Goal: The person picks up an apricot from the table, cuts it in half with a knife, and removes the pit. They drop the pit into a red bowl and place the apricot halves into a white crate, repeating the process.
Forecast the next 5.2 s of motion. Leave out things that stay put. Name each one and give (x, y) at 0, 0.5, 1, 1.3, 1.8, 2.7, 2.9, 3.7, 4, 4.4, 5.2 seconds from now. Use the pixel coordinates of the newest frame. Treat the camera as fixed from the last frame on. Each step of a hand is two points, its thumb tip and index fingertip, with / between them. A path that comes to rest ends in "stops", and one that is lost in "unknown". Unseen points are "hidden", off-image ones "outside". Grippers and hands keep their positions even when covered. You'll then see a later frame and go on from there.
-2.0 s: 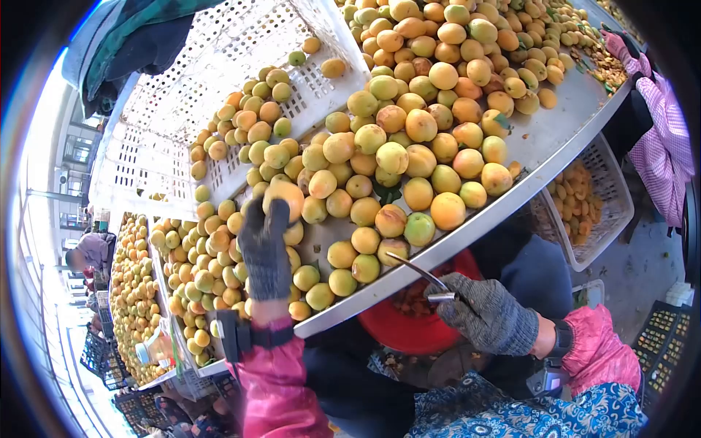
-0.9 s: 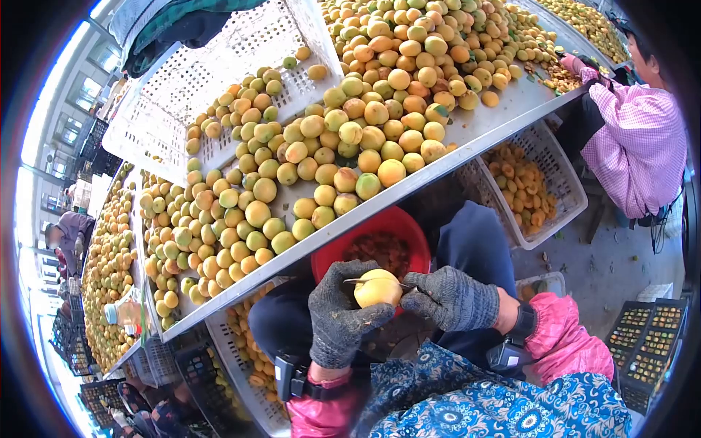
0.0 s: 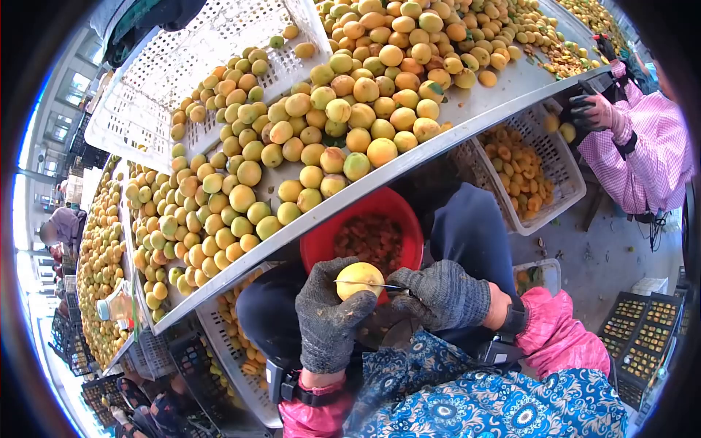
curved pitting knife: (388, 288) (381, 292) (377, 291) (382, 284) (375, 333) (395, 255) (403, 262) (327, 283) (352, 255) (349, 227) (344, 243)
yellow-orange apricot: (359, 283) (354, 280) (353, 280) (359, 298) (365, 317) (359, 306) (362, 314) (353, 357) (367, 349) (335, 289) (312, 283)
left hand: (375, 289)/(355, 263) (368, 289)/(357, 265) (378, 289)/(349, 262) (374, 313)/(354, 272) (336, 299)/(365, 302) (324, 296)/(356, 278) (328, 304)/(369, 299) (321, 336)/(345, 329) (343, 325)/(360, 318) (300, 269)/(329, 257) (276, 262)/(321, 260)
right hand: (396, 310)/(392, 281) (381, 317)/(369, 256) (381, 307)/(370, 251) (381, 322)/(364, 269) (374, 333)/(354, 297) (386, 259)/(374, 284) (391, 269)/(371, 291) (298, 294)/(301, 310) (330, 253)/(328, 279) (319, 261)/(319, 251) (322, 269)/(318, 263)

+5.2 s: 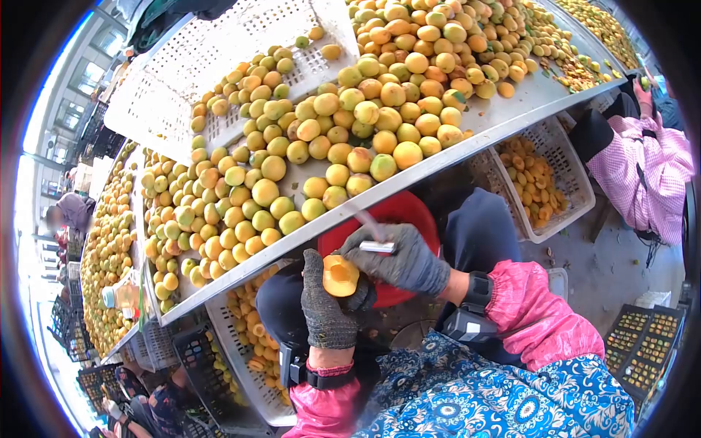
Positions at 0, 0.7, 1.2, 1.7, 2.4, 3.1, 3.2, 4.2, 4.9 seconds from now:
curved pitting knife: (376, 238) (367, 218) (383, 196) (379, 223) (416, 254) (421, 268) (417, 274) (411, 282) (397, 277)
yellow-green apricot: (273, 168) (273, 168) (276, 158) (357, 224) (390, 253) (390, 274) (395, 279) (385, 274) (376, 270)
left hand: (305, 254)/(349, 254) (248, 202)/(233, 187) (285, 162)/(268, 150) (343, 233)/(355, 210) (387, 267)/(382, 236) (405, 295)/(389, 251) (408, 300)/(396, 257) (405, 291)/(375, 259) (391, 280)/(361, 255)
right hand: (354, 262)/(348, 255) (368, 238)/(373, 227) (382, 216)/(378, 204) (382, 254)/(374, 229) (415, 279)/(402, 241) (429, 289)/(423, 279) (423, 293)/(420, 280) (411, 300)/(413, 274) (400, 295)/(404, 275)

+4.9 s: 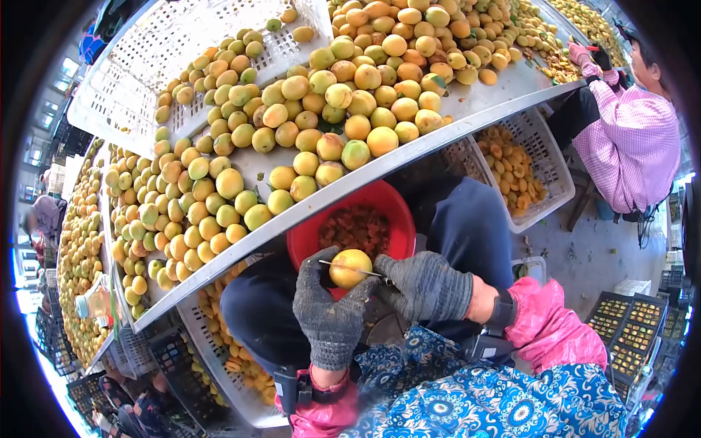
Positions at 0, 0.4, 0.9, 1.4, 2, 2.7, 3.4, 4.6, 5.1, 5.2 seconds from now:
curved pitting knife: (375, 275) (399, 270) (381, 317) (353, 271) (379, 217) (209, 323) (282, 308) (326, 179) (340, 225) (343, 240)
yellow-green apricot: (350, 268) (377, 291) (366, 302) (342, 269) (348, 272) (332, 336) (340, 338) (334, 264) (312, 267) (330, 282)
left hand: (369, 279)/(334, 253) (387, 308)/(371, 267) (336, 278)/(368, 287) (316, 262)/(338, 261) (319, 266)/(334, 254) (299, 320)/(326, 314) (329, 323)/(330, 299) (348, 255)/(298, 237) (279, 257)/(311, 240) (305, 259)/(317, 249)
right hand: (379, 295)/(382, 273) (390, 313)/(373, 264) (385, 319)/(356, 278) (341, 285)/(340, 256) (366, 232)/(351, 243) (198, 366)/(200, 334) (248, 342)/(258, 330) (303, 197)/(307, 224) (316, 260)/(324, 243) (322, 272)/(330, 263)

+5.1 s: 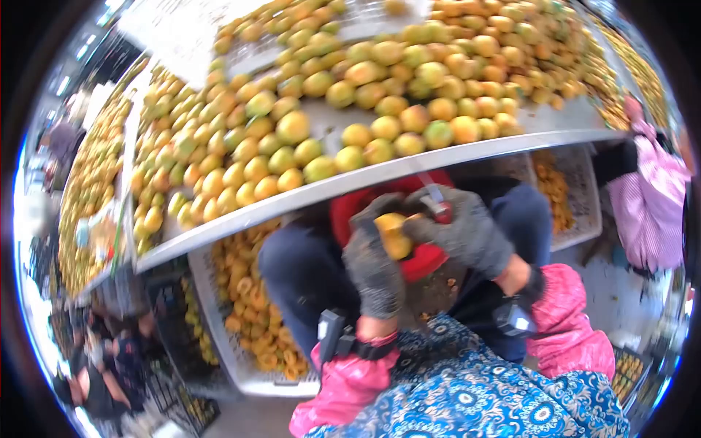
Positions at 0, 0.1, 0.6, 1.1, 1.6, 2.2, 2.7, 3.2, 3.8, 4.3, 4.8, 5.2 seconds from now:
curved pitting knife: (436, 197) (433, 213) (428, 246) (423, 234) (425, 238) (418, 240) (414, 229) (444, 210) (465, 197) (455, 220) (488, 250) (486, 259)
yellow-green apricot: (392, 234) (409, 254) (372, 264) hidden hidden hidden hidden hidden hidden hidden hidden hidden
large yellow apricot: (292, 127) (292, 127) (292, 127) (292, 127) (292, 127) (292, 127) (292, 127) (292, 127) (318, 120) (423, 205) (468, 242) (461, 256)
left hand: (361, 215)/(393, 206) (390, 224)/(403, 216) (384, 255)/(378, 245) (239, 326)/(235, 325) (271, 300)/(267, 302) (268, 297)/(266, 297) (189, 302)/(197, 304) (292, 144)/(276, 142) (337, 126)/(312, 99) (417, 212)/(431, 190) (490, 263)/(470, 221) (492, 286)/(465, 232)
right hand: (405, 227)/(410, 212) (403, 241)/(408, 234) (393, 270)/(394, 256) (407, 246)/(406, 232) (412, 252)/(414, 248) (406, 256)/(409, 251) (413, 250)/(422, 240) (442, 232)/(444, 221) (465, 216)/(460, 201) (456, 249)/(453, 215) (487, 273)/(483, 220) (492, 282)/(481, 266)

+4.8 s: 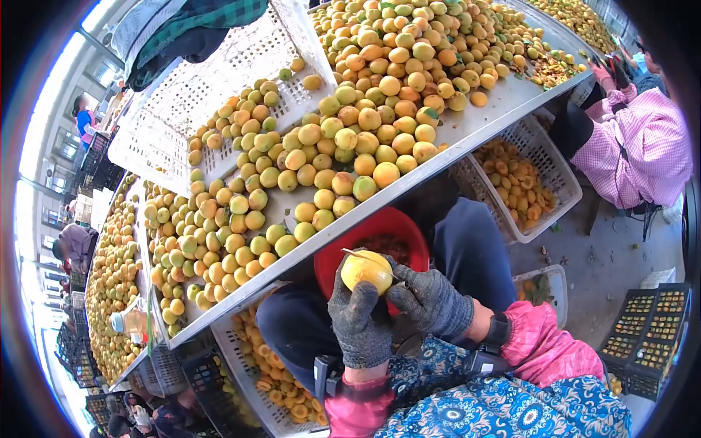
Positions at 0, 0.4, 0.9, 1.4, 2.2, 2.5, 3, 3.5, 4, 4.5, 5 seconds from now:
curved pitting knife: (388, 274) (403, 280) (396, 271) (388, 284) (387, 329) (380, 318) (398, 243) (263, 314) (308, 280) (373, 219) (361, 277)
large yellow apricot: (366, 273) (376, 284) (367, 269) (368, 279) (377, 313) (373, 304) (370, 300) (357, 337) (358, 346) (380, 320) (343, 277)
left hand: (360, 285)/(368, 256) (398, 301)/(373, 265) (381, 287)/(348, 251) (386, 290)/(359, 266) (353, 302)/(383, 303) (343, 287)/(370, 287) (330, 295)/(363, 286) (321, 325)/(350, 317) (326, 326)/(356, 322) (369, 297)/(379, 290) (307, 266)/(337, 254)
right hand: (389, 292)/(380, 252) (408, 297)/(406, 286) (394, 286)/(393, 263) (392, 300)/(381, 256) (390, 338)/(371, 292) (374, 329)/(369, 284) (393, 249)/(368, 268) (254, 348)/(257, 329) (285, 299)/(293, 313) (362, 215)/(354, 238) (353, 284)/(344, 263)

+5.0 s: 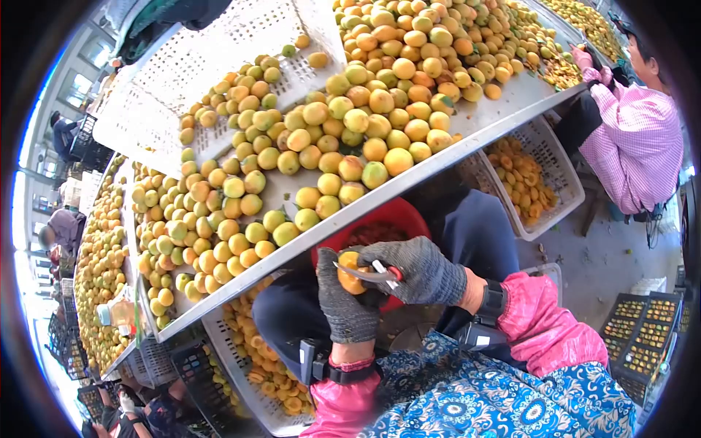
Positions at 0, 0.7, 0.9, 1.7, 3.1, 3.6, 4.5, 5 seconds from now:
curved pitting knife: (378, 275) (366, 257) (367, 242) (391, 203) (412, 264) (398, 278) (396, 296) (393, 298)
large yellow apricot: (352, 272) (252, 353) hidden hidden hidden hidden hidden hidden
small yellow apricot: (288, 162) (288, 162) (288, 162) (300, 195) (381, 260) (372, 275) (375, 289) (378, 297)
left hand: (315, 259)/(347, 247) (226, 330)/(222, 324) (234, 257)/(232, 250) (295, 201)/(302, 195) (403, 281)/(374, 236) (372, 294)/(374, 254) (392, 296)/(369, 274) (389, 301)/(380, 284)
right hand: (369, 282)/(360, 259) (374, 275)/(377, 261) (369, 264)/(374, 246) (390, 226)/(386, 220) (425, 293)/(403, 275) (401, 297)/(402, 281) (403, 312)/(377, 266) (398, 313)/(376, 277)

